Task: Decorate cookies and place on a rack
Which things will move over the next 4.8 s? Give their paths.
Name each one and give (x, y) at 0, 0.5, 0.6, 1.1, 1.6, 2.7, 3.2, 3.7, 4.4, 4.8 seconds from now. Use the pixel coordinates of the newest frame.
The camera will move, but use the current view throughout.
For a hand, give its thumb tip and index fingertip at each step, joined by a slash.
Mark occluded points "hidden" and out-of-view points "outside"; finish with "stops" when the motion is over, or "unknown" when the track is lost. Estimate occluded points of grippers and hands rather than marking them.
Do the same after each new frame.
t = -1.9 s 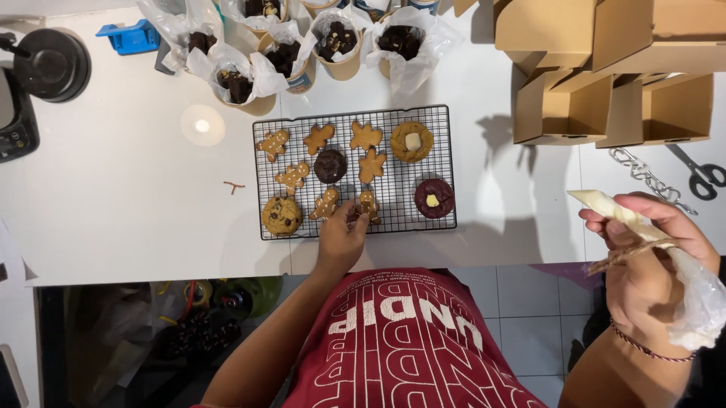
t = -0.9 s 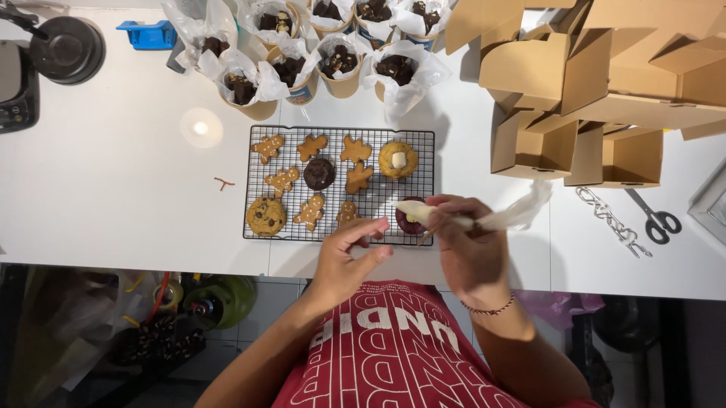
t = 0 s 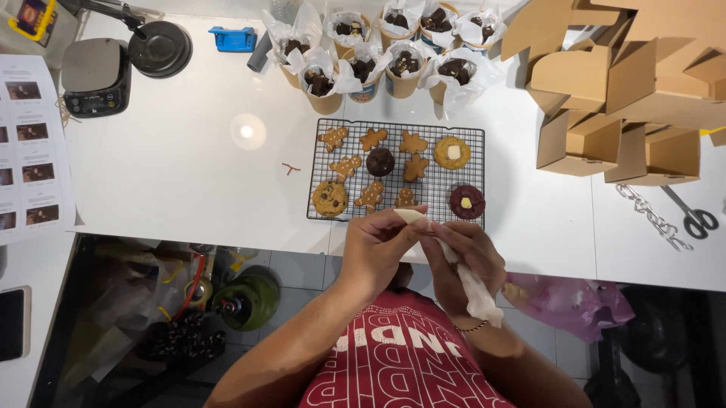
piping bag of white icing: (451, 252) (449, 320) (464, 315) (677, 230) (702, 206) (499, 240) (443, 249) (437, 247) (435, 235) (431, 235)
gingerbread man cookie: (415, 168) (415, 168) (415, 168) (415, 168) (415, 166) (409, 183) (394, 188) (400, 177) (400, 162) (397, 163)
left hand: (427, 220)/(429, 225) (440, 262)/(450, 267) (450, 250)/(456, 261) (426, 184)/(404, 176) (414, 180)/(402, 186) (399, 169)/(407, 152) (394, 203)/(395, 172) (400, 199)/(399, 162) (396, 177)/(392, 157) (392, 177)/(390, 158)
right hand: (424, 237)/(434, 231) (445, 294)/(478, 291) (449, 288)/(459, 263) (643, 212)/(653, 219) (670, 195)/(691, 192) (442, 208)/(454, 203) (396, 214)/(406, 198) (406, 208)/(419, 194) (414, 209)/(421, 188) (410, 209)/(413, 185)

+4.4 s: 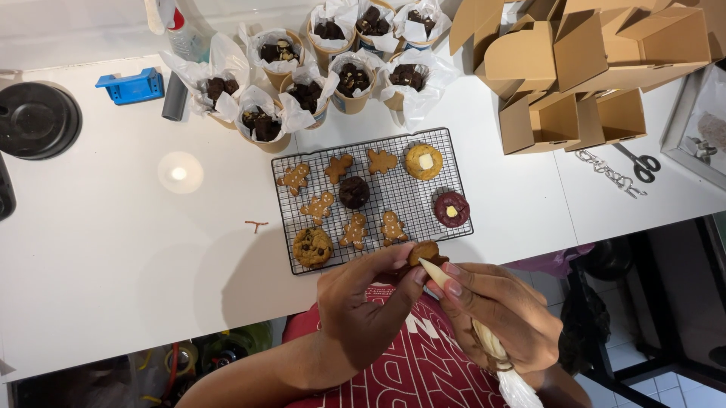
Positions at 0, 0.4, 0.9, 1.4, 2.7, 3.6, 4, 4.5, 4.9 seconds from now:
piping bag of white icing: (488, 338) (487, 343) (487, 346) (484, 342) (496, 315) (485, 323) (487, 324) (496, 327) (499, 329)
gingerbread man cookie: (422, 258) (420, 262) (418, 269) (413, 268) (404, 249) (418, 263) (418, 263) (421, 269) (419, 269)
left hand: (418, 271)/(409, 250) (415, 273)/(407, 251) (412, 277)/(402, 257) (411, 277)/(395, 255) (405, 263)/(392, 236) (418, 278)/(406, 254) (417, 280)/(406, 253) (419, 286)/(406, 259) (415, 287)/(399, 258)
right hand: (450, 304)/(453, 280) (447, 307)/(446, 284) (459, 332)/(452, 289) (459, 368)/(454, 284) (435, 267)/(451, 263) (435, 268)/(438, 267) (436, 269)/(439, 268) (449, 271)/(451, 272) (449, 272)/(454, 275)

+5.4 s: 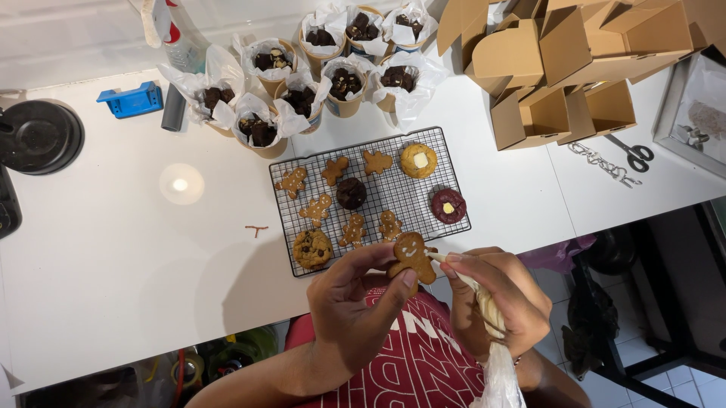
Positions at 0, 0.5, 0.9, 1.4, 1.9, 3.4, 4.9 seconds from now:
piping bag of white icing: (491, 314) (486, 320) (487, 327) (486, 325) (492, 324) (474, 335) (457, 326)
gingerbread man cookie: (412, 257) (410, 257) (405, 252) (406, 254) (406, 251) (407, 243) (411, 243)
left hand: (411, 277)/(395, 249) (408, 275)/(392, 246) (400, 270)/(384, 241) (402, 273)/(384, 241) (402, 269)/(385, 240) (396, 261)/(384, 234) (395, 265)/(387, 239)
right hand: (446, 260)/(449, 263) (460, 277)/(445, 271) (457, 280)/(439, 280) (461, 275)/(443, 277) (454, 270)/(453, 273) (424, 289)/(423, 281) (407, 284)/(415, 275)

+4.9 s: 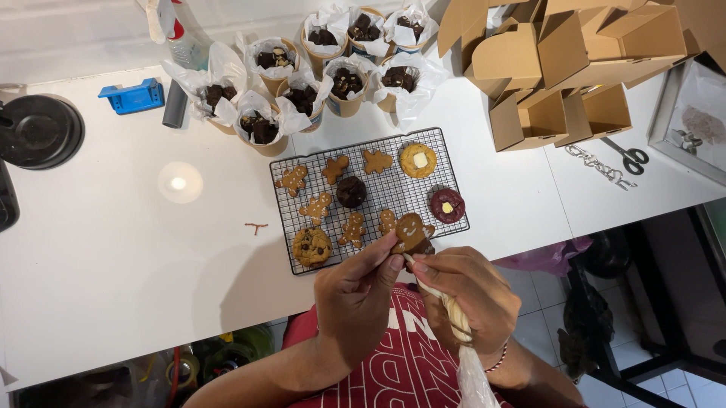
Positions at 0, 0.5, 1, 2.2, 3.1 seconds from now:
piping bag of white icing: (458, 320) (528, 291) (480, 313) (494, 310) (493, 320)
gingerbread man cookie: (413, 239) (401, 233) (422, 242) (426, 248) (423, 251)
left hand: (396, 260)/(389, 235) (386, 250)/(383, 223) (404, 265)/(398, 236) (407, 266)/(405, 240) (404, 269)/(400, 243)
right hand: (409, 278)/(418, 269) (458, 253)/(473, 253) (428, 276)/(434, 270) (436, 265)/(452, 273) (435, 273)/(448, 283)

